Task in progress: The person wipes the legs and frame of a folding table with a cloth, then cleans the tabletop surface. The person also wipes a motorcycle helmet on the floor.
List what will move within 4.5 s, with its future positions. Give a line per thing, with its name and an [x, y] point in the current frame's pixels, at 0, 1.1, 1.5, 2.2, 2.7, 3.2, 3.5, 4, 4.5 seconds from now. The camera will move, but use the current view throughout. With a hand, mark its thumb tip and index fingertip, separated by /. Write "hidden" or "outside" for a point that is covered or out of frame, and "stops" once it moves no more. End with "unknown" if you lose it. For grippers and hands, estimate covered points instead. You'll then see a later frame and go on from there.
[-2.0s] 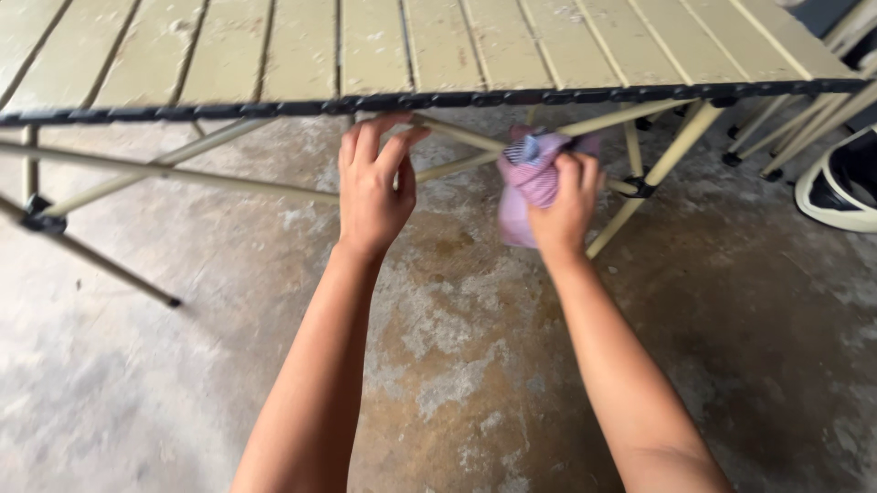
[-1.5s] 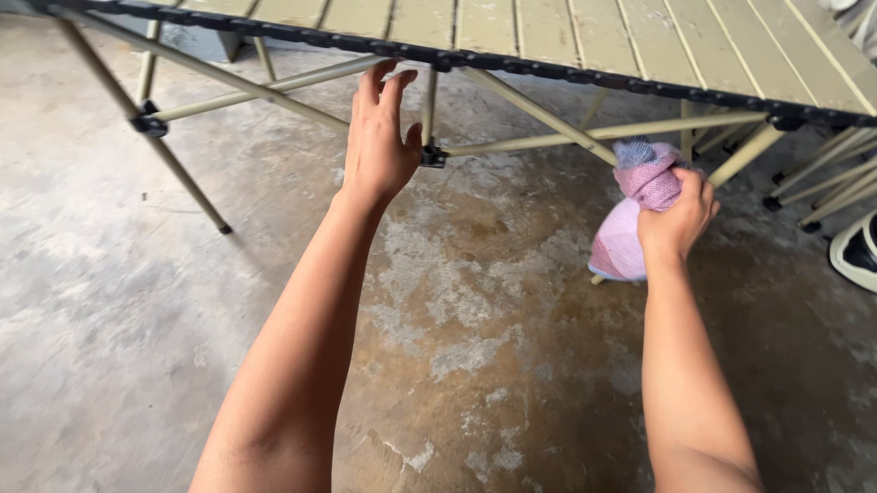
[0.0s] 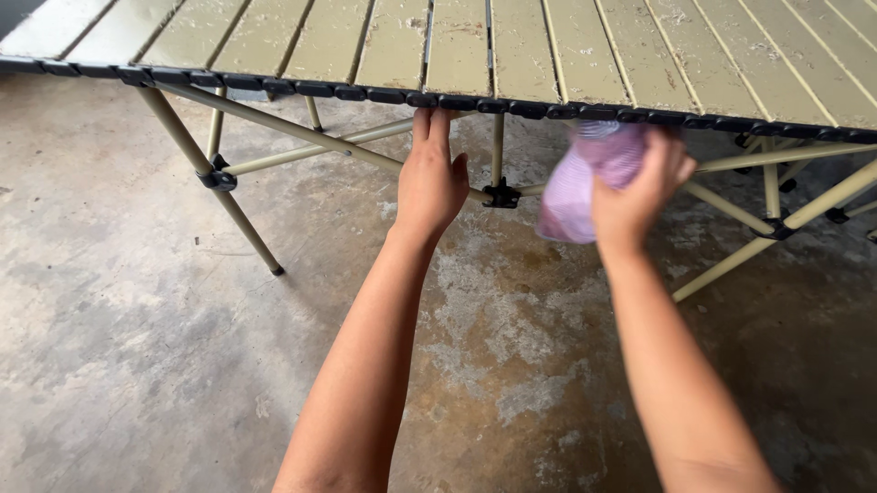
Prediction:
pink and purple cloth: [586, 181] [577, 211] [498, 226] [444, 213] [511, 213] [399, 163] [445, 158] [430, 210] [323, 178]
left hand: [459, 160]/[444, 103] [409, 142]/[423, 97] [396, 147]/[407, 108] [437, 193]/[438, 162] [357, 176]/[382, 145] [341, 176]/[316, 140] [265, 200]/[257, 157] [265, 201]/[247, 162] [245, 204]/[206, 186]
right hand: [587, 148]/[637, 123] [582, 203]/[571, 168] [497, 214]/[501, 175] [455, 186]/[447, 162] [524, 193]/[546, 167] [423, 124]/[437, 128] [485, 118]/[493, 111] [420, 178]/[469, 143] [333, 174]/[324, 123]

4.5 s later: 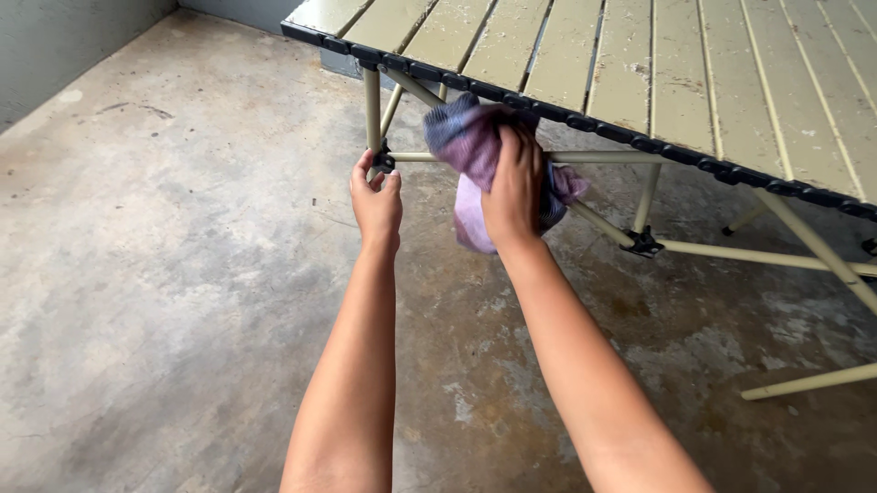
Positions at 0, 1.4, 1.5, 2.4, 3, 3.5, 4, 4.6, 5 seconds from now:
pink and purple cloth: [482, 167] [385, 138] [377, 131] [402, 213] [402, 282] [389, 218] [506, 235] outside outside
khaki slatted folding table: [658, 93] [658, 93] [658, 93] [658, 93] [658, 93] [658, 93] [658, 93] [658, 93] [702, 85]
left hand: [396, 173]/[369, 151] [325, 137]/[312, 116] [322, 136]/[313, 117] [356, 131]/[349, 110] [376, 141]/[366, 118] [376, 142]/[372, 118] [423, 119]/[364, 95] [686, 180]/[623, 172] [718, 163]/[616, 154]
right hand: [489, 166]/[504, 121] [399, 118]/[427, 94] [390, 95]/[430, 69] [401, 196]/[424, 181] [380, 247]/[394, 238] [375, 209]/[391, 193] [515, 223]/[538, 208] outside outside

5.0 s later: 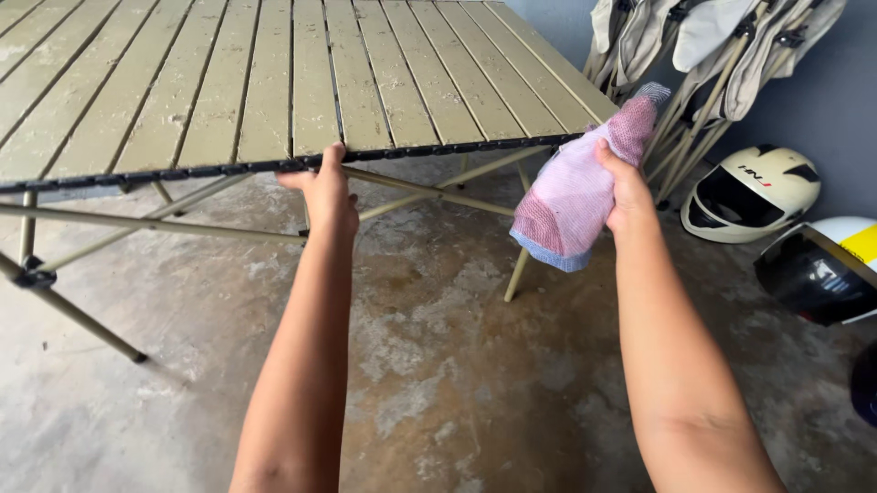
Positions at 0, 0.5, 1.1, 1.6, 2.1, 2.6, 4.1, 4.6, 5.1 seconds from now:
pink and purple cloth: [582, 185] [631, 186] [663, 232] [675, 266] [656, 270] [659, 303] outside [478, 364] [478, 397]
khaki slatted folding table: [281, 96] [292, 104] [334, 125] [406, 128] [423, 128] [346, 137] [142, 314] [187, 256] [222, 250]
left hand: [340, 147]/[280, 170] [319, 145]/[279, 151] [311, 176]/[281, 172] [305, 173]/[308, 172] [344, 196]/[336, 187] [368, 240]/[345, 229] outside outside outside
right hand: [600, 141]/[593, 131] [660, 144]/[647, 132] [690, 215]/[659, 197] [696, 223]/[668, 200] [685, 214]/[649, 195] [710, 258]/[676, 223] outside/[347, 466] [470, 296]/[468, 289] [487, 342]/[516, 292]

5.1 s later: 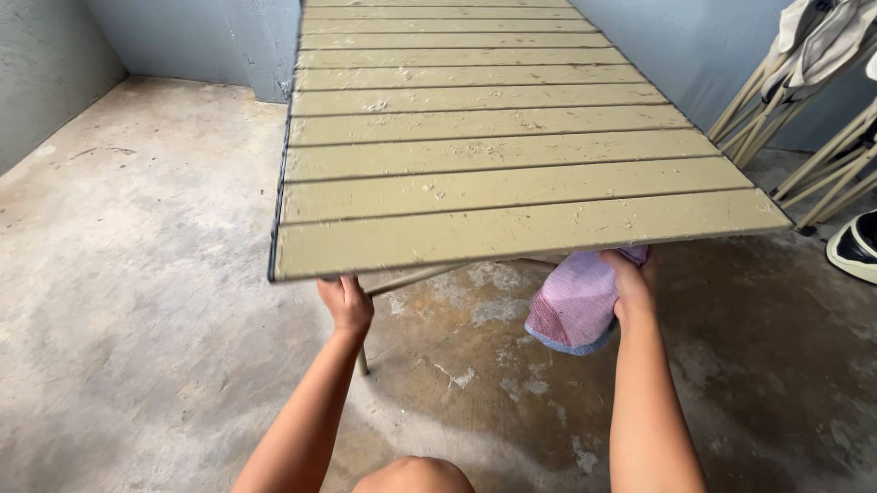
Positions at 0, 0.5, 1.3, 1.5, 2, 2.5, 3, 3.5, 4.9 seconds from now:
pink and purple cloth: [580, 297] [576, 268] [569, 257] [554, 237] [545, 241] [520, 245] [518, 240] [473, 234] [373, 257]
khaki slatted folding table: [473, 116] [523, 97] [521, 114] stops
left hand: [345, 266]/[352, 271] [367, 192]/[375, 193] [350, 204]/[336, 206] [358, 194]/[344, 186] [376, 201]/[361, 189] [375, 203]/[359, 186] [380, 202]/[367, 188] [371, 194]/[364, 192] [359, 216]/[366, 205]
right hand: [601, 253]/[635, 228] [599, 236]/[645, 213] [627, 240]/[619, 225] [630, 200]/[623, 196] [602, 191]/[619, 189] [544, 207]/[578, 191] [484, 213]/[485, 189] [442, 208]/[456, 183] [360, 223]/[380, 201]

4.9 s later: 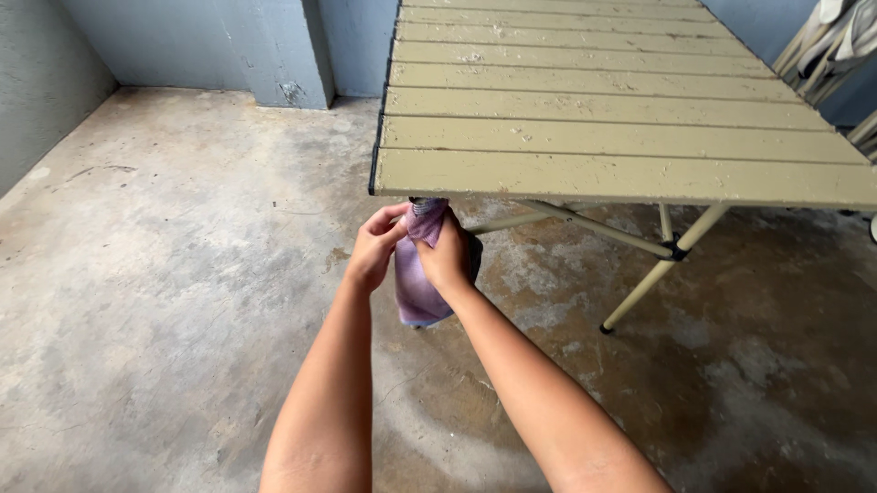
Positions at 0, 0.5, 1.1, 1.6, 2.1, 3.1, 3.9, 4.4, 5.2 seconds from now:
pink and purple cloth: [425, 267] [465, 241] [502, 236] [474, 250] [513, 243] [590, 249] [590, 251] [652, 291] [646, 330]
left hand: [406, 223]/[410, 210] [397, 234]/[400, 217] [420, 237]/[414, 216] [424, 230]/[416, 218] [434, 233]/[414, 223] [509, 223]/[504, 218] [508, 222]/[507, 221] [512, 227]/[506, 217] [510, 229]/[506, 221]
right hand: [410, 231]/[430, 206] [469, 238]/[466, 205] [505, 242]/[492, 206] [463, 250]/[443, 223] [508, 253]/[495, 223] [592, 252]/[620, 218] [580, 252]/[602, 210] [664, 289]/[682, 268] [670, 308]/[694, 268]

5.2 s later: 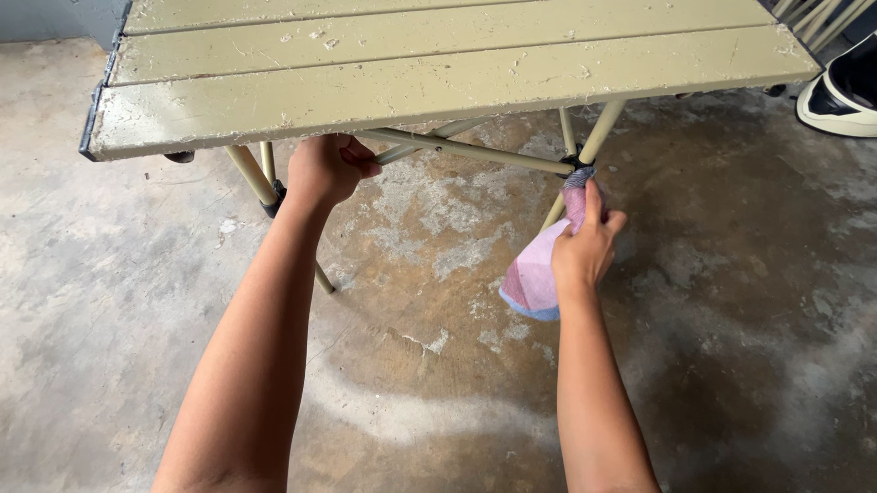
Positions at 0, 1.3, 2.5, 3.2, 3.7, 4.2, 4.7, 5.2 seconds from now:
pink and purple cloth: [545, 257] [520, 277] [490, 219] [509, 234] [548, 217] [558, 235] [552, 189] [513, 249]
left hand: [374, 171]/[368, 162] [372, 168]/[364, 161] [368, 168]/[364, 162] [366, 165]/[363, 162] [371, 169]/[362, 163] [369, 164]/[363, 163] [363, 178]/[365, 147] [355, 159]/[357, 152]
right hand: [569, 229]/[589, 180] [549, 214]/[559, 210] [548, 171]/[559, 173] [560, 177]/[556, 174] [569, 158]/[594, 163] [592, 182]/[606, 181] [587, 137]/[609, 137] [521, 237]/[536, 229]

